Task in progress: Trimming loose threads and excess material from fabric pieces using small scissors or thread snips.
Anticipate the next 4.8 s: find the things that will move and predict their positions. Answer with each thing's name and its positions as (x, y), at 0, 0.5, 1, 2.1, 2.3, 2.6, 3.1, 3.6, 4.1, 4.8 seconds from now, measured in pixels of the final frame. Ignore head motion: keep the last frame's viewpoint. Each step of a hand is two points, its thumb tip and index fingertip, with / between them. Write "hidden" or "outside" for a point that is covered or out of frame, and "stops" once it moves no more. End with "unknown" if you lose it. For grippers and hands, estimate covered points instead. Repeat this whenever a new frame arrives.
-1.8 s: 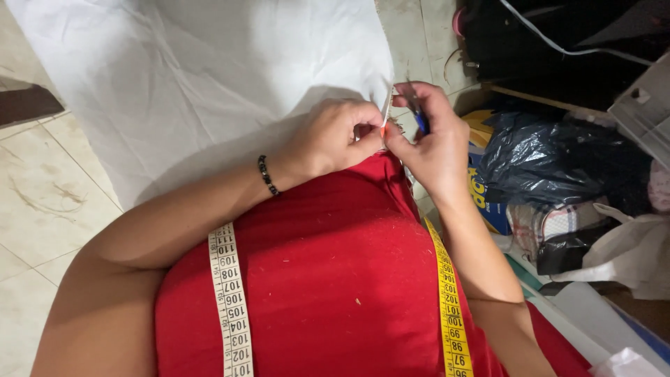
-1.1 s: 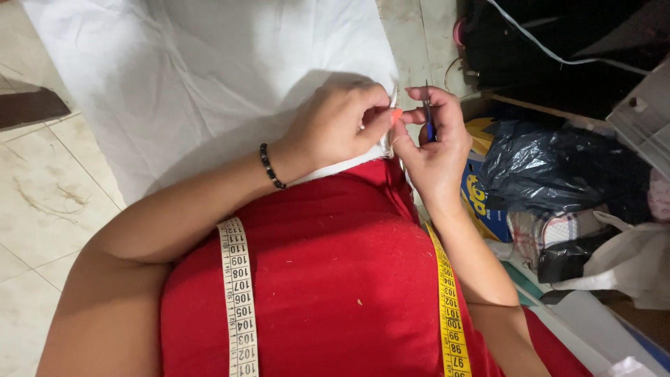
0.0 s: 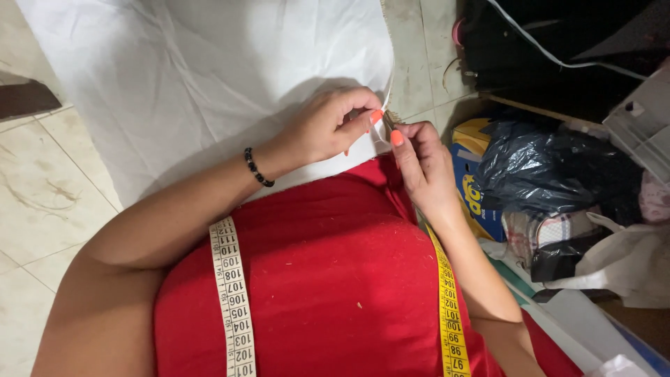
blue-handled thread snips: (399, 134) (395, 135) (394, 133) (387, 126) (386, 124) (383, 121) (408, 113) (411, 108) (432, 119) (394, 128)
right hand: (396, 135)/(396, 138) (397, 135)/(394, 138) (398, 134)/(394, 136) (391, 127)/(391, 129) (389, 127)/(390, 127) (386, 122)/(387, 123) (376, 111)/(386, 98) (393, 103)/(400, 104) (407, 107)/(419, 104) (395, 131)/(392, 146)

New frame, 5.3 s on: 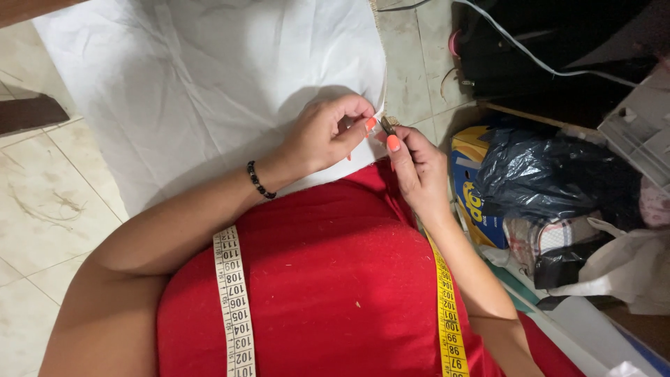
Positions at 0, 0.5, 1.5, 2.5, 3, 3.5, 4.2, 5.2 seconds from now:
blue-handled thread snips: (393, 136) (393, 139) (392, 132) (397, 113) (413, 120) (378, 153) (380, 150) (373, 133)
white fabric piece with burlap backing: (236, 83) (236, 82) (236, 83) (234, 78) (239, 76) (231, 81) (230, 84) (207, 103)
left hand: (365, 123)/(373, 119) (364, 124)/(373, 117) (366, 120)/(374, 119) (375, 117)/(365, 112) (372, 114)/(375, 114) (348, 126)/(355, 124) (349, 127)/(359, 126) (318, 128)/(332, 131)
right hand: (395, 136)/(385, 146) (395, 142)/(383, 146) (397, 131)/(380, 149) (377, 115)/(383, 107) (388, 117)/(401, 107) (366, 160)/(379, 143) (372, 155)/(383, 145) (359, 134)/(359, 135)

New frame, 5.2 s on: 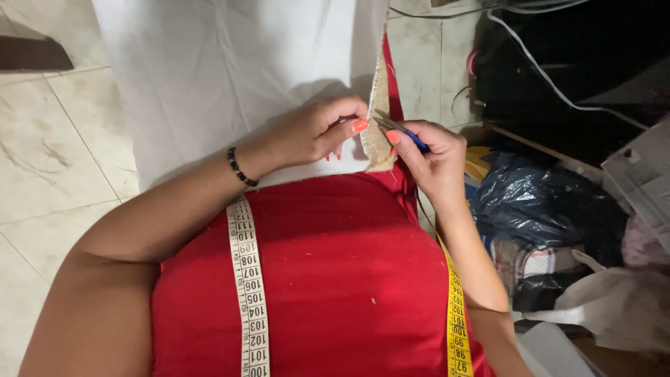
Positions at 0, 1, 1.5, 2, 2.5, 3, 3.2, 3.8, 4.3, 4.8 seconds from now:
blue-handled thread snips: (405, 135) (404, 126) (400, 125) (399, 124) (389, 127) (388, 126) (386, 121) stops
left hand: (356, 121)/(367, 126) (356, 123)/(359, 118) (357, 121)/(364, 114) (357, 122)/(365, 116) (357, 123)/(366, 119) (357, 128)/(367, 117) (357, 127)/(368, 110) stops
right hand: (391, 134)/(390, 134) (394, 124)/(392, 122) (388, 121)/(389, 119) (388, 123)/(389, 121) (394, 113)/(385, 140) (386, 125)/(382, 135) (389, 115)/(382, 132) (388, 114)/(382, 133) (393, 114)/(386, 131) (386, 115)/(388, 129)

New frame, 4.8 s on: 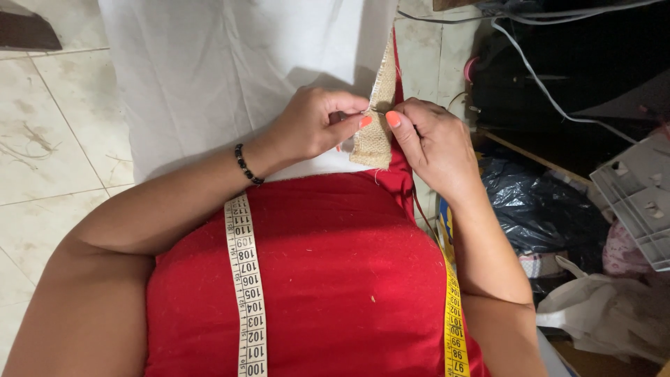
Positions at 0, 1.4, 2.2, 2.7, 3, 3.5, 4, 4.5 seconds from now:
blue-handled thread snips: (389, 115) (393, 108) (394, 113) (388, 115) (387, 113) (405, 121) (413, 126) (417, 123)
left hand: (359, 120)/(372, 105) (359, 122)/(373, 103) (359, 122)/(366, 114) (364, 115)/(365, 115) (370, 116)/(369, 117) (370, 117)/(377, 105) (379, 121)/(386, 117) (383, 114)/(391, 113)
right hand: (393, 113)/(393, 127) (397, 107)/(399, 126) (397, 106)/(399, 137) (390, 107)/(392, 137) (391, 102)/(390, 130) (369, 135)/(396, 107) (378, 133)/(397, 116) (383, 129)/(402, 109)

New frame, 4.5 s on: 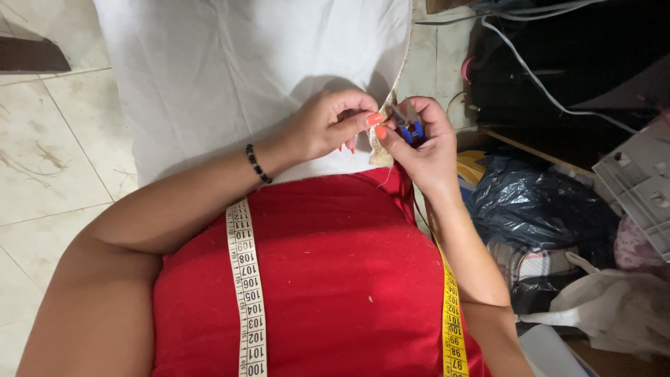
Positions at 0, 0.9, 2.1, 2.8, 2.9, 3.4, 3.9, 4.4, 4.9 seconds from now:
blue-handled thread snips: (409, 125) (426, 112) (421, 134) (369, 127) (376, 122) (379, 103) (370, 109) (366, 108) (363, 109)
white fabric piece with burlap backing: (258, 76) (263, 70) (260, 54) (230, 79) (230, 81) (233, 91) (234, 94) (238, 94) (243, 94)
left hand: (374, 117)/(382, 116) (375, 123)/(381, 123) (373, 105)/(373, 101) (339, 110)/(349, 84) (340, 107)/(349, 83) (341, 107)/(358, 82) (347, 119)/(363, 93) (351, 119)/(361, 88) (353, 117)/(364, 86)
right hand: (376, 131)/(394, 112) (399, 119)/(416, 83) (396, 117)/(417, 103) (344, 134)/(361, 121) (354, 130)/(364, 119) (365, 109)/(372, 112) (368, 104)/(380, 128) stops

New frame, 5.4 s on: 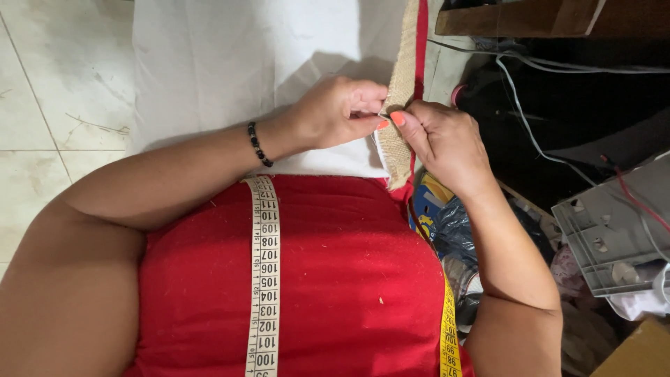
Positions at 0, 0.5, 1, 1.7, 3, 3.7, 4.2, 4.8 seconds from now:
blue-handled thread snips: (395, 117) (410, 114) (404, 110) (396, 112) (397, 106) (395, 108) (386, 115) (421, 127)
left hand: (387, 123)/(406, 94) (389, 121)/(407, 90) (388, 121)/(404, 92) (382, 122)/(395, 99) (389, 122)/(405, 100) (378, 117)/(377, 115) (386, 123)/(391, 113) (382, 124)/(401, 93)
right hand: (396, 116)/(410, 136) (414, 107)/(417, 137) (408, 105)/(414, 137) (400, 107)/(414, 133) (403, 104)/(418, 130) (400, 104)/(419, 128) (392, 114)/(405, 130) (370, 146)/(412, 121)

